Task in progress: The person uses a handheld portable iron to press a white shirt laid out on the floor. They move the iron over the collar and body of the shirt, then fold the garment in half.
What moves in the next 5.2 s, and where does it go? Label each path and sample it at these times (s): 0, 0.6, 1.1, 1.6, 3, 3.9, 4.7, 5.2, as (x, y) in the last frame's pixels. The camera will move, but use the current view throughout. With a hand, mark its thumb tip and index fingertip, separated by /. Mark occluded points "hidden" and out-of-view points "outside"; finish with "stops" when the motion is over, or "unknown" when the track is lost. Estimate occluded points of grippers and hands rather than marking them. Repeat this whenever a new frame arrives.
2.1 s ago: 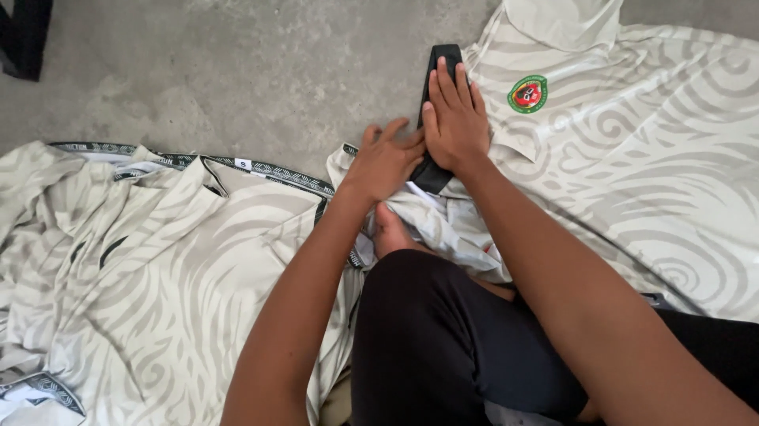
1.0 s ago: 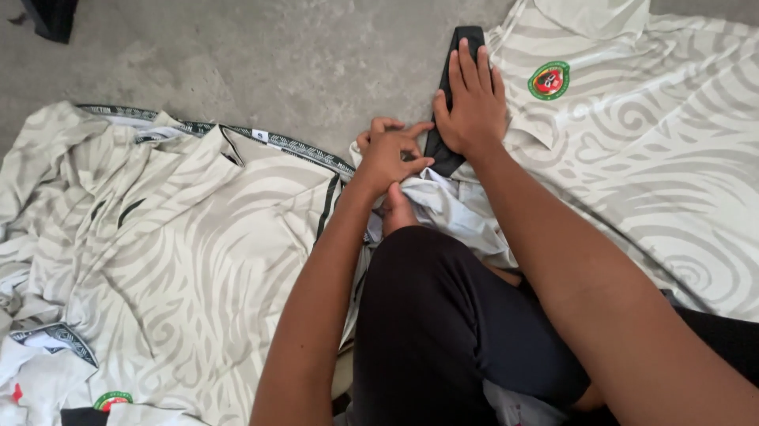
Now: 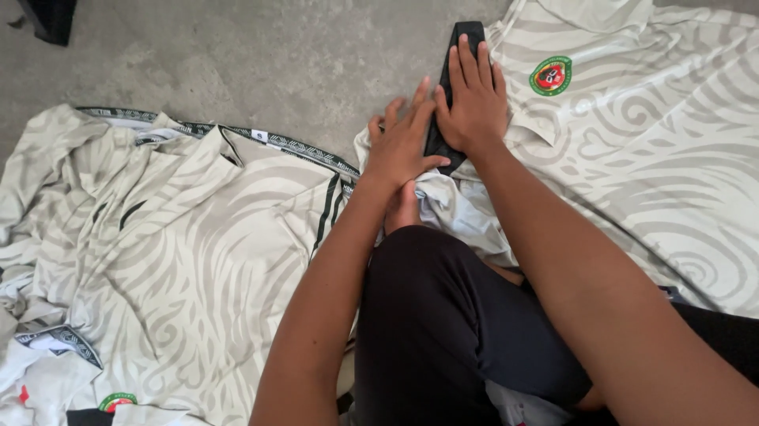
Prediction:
left hand: (446, 163)/(437, 108) (448, 164)/(442, 70) (445, 164)/(447, 78) (445, 165)/(443, 100) (444, 164)/(422, 161) (434, 137)/(439, 95) (440, 163)/(418, 165) (442, 166)/(421, 163)
right hand: (438, 86)/(452, 46) (448, 82)/(454, 46) (450, 83)/(453, 46) (449, 81)/(456, 46) (444, 82)/(449, 46) (441, 87)/(447, 49) (441, 83)/(447, 47) (441, 115)/(430, 79)

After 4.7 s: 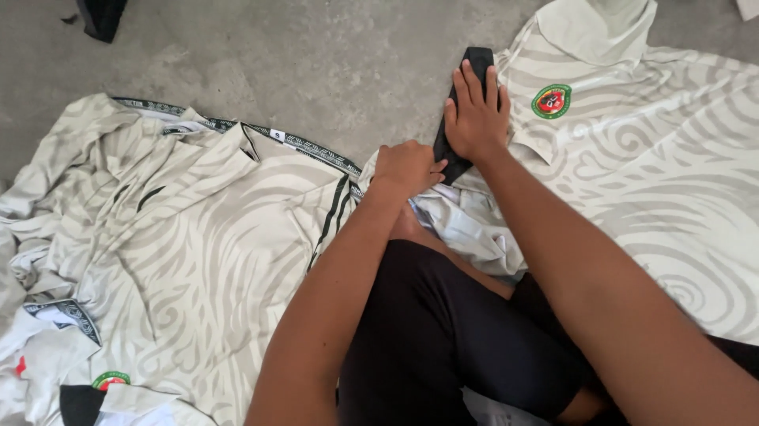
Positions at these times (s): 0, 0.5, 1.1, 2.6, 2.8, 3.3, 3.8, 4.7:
left hand: (444, 174)/(423, 175) (446, 177)/(425, 173) (434, 181)/(433, 177) (446, 171)/(418, 108) stops
right hand: (449, 101)/(457, 69) (447, 129)/(439, 95) (444, 169)/(441, 138) (438, 169)/(439, 138) (432, 156)/(441, 125) (416, 134)/(447, 107) (422, 96)/(456, 75) (420, 122)/(454, 98)

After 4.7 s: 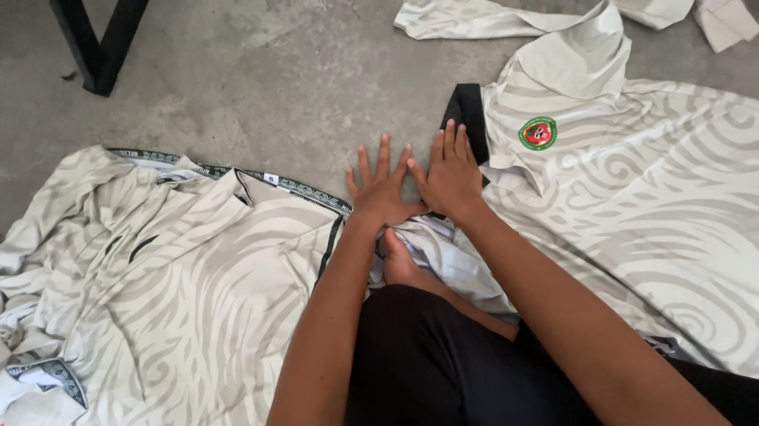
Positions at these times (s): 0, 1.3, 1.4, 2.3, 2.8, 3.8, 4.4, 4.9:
left hand: (432, 209)/(408, 147) (435, 193)/(406, 149) (433, 194)/(407, 149) (432, 194)/(406, 150) (429, 182)/(409, 152) (477, 139)/(470, 149) (464, 143)/(458, 133) (457, 120)/(448, 116)
right hand: (408, 160)/(441, 135) (416, 173)/(436, 137) (413, 171)/(434, 137) (463, 142)/(469, 114) (498, 125)/(481, 104) (504, 146)/(489, 98) (494, 144)/(483, 113) (471, 153)/(469, 121)

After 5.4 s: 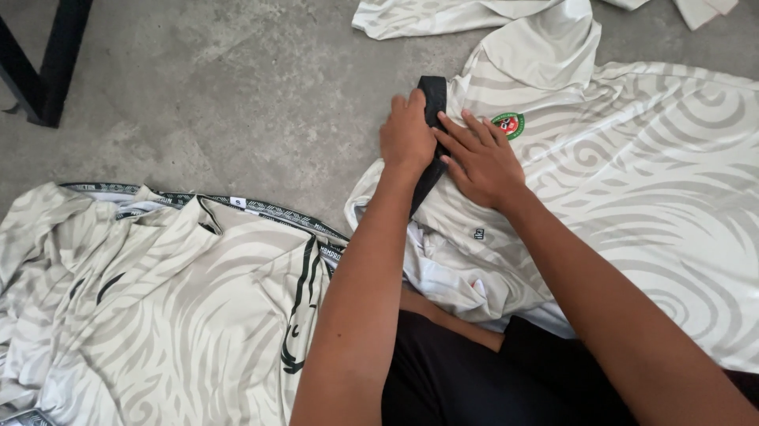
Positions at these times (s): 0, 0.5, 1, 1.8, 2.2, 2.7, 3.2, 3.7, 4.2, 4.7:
left hand: (423, 125)/(417, 96) (436, 119)/(435, 87) (437, 117)/(430, 84) (408, 160)/(414, 123) (368, 176)/(393, 138) (434, 145)/(421, 106) (434, 154)/(425, 113) (434, 154)/(423, 111) (433, 152)/(422, 119) (432, 149)/(422, 120)
right hand: (440, 159)/(433, 130) (445, 160)/(436, 128) (443, 106)/(436, 79) (425, 129)/(436, 86) (424, 127)/(435, 83) (424, 128)/(435, 83) (440, 107)/(436, 75) (421, 104)/(423, 72) (412, 108)/(422, 79) (406, 100)/(420, 75)

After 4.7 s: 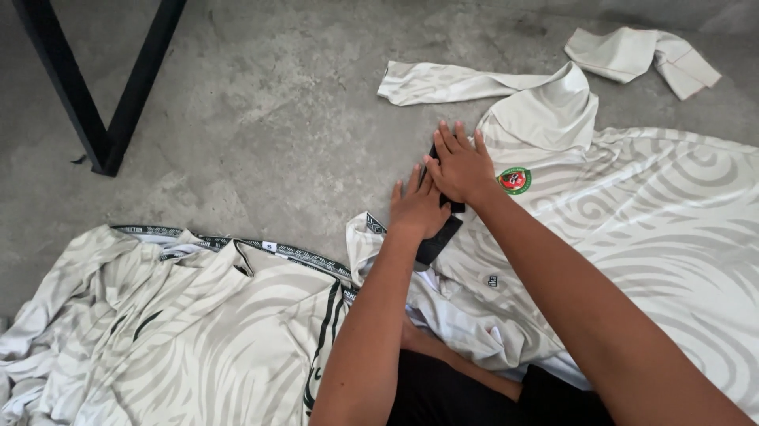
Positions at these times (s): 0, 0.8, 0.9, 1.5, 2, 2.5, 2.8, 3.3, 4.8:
white patterned shirt with black collar: (619, 288) (619, 288) (619, 288) (619, 288) (619, 266) (611, 268) (608, 271) (639, 298) (650, 286)
left hand: (449, 201)/(439, 175) (446, 203)/(438, 172) (448, 203)/(438, 171) (468, 216)/(461, 179) (528, 326)/(526, 296) (510, 336)/(513, 302) (513, 317)/(515, 301) (500, 271)/(502, 253) (483, 273)/(475, 269)
right hand: (424, 158)/(437, 135) (425, 166)/(436, 139) (425, 168)/(437, 140) (473, 198)/(478, 172) (577, 310)/(578, 281) (613, 342)/(620, 309) (619, 344)/(618, 329) (686, 367)/(700, 345) outside

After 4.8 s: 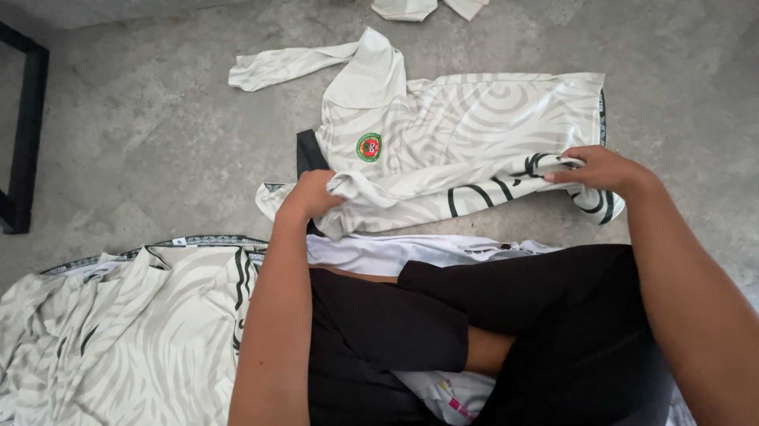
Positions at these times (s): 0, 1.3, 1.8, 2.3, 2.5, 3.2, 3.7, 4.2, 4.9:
white patterned shirt with black collar: (457, 160) (472, 198) (474, 162) (472, 118) (470, 116) (466, 118) (461, 124) (464, 125) (458, 139)
left hand: (342, 196)/(340, 198) (348, 240)/(344, 229) (344, 154)/(347, 134) (376, 73)/(365, 54) (378, 58)/(364, 30) (347, 99)/(333, 103) (333, 177)/(311, 152) (329, 154)/(317, 143) (343, 208)/(331, 183)
right hand: (545, 177)/(566, 154) (558, 210)/(568, 219) (565, 149)/(561, 151) (563, 72)/(558, 95) (566, 71)/(576, 84) (593, 101)/(605, 99) (585, 164)/(614, 160) (571, 190)/(606, 182) (593, 165)/(607, 162)

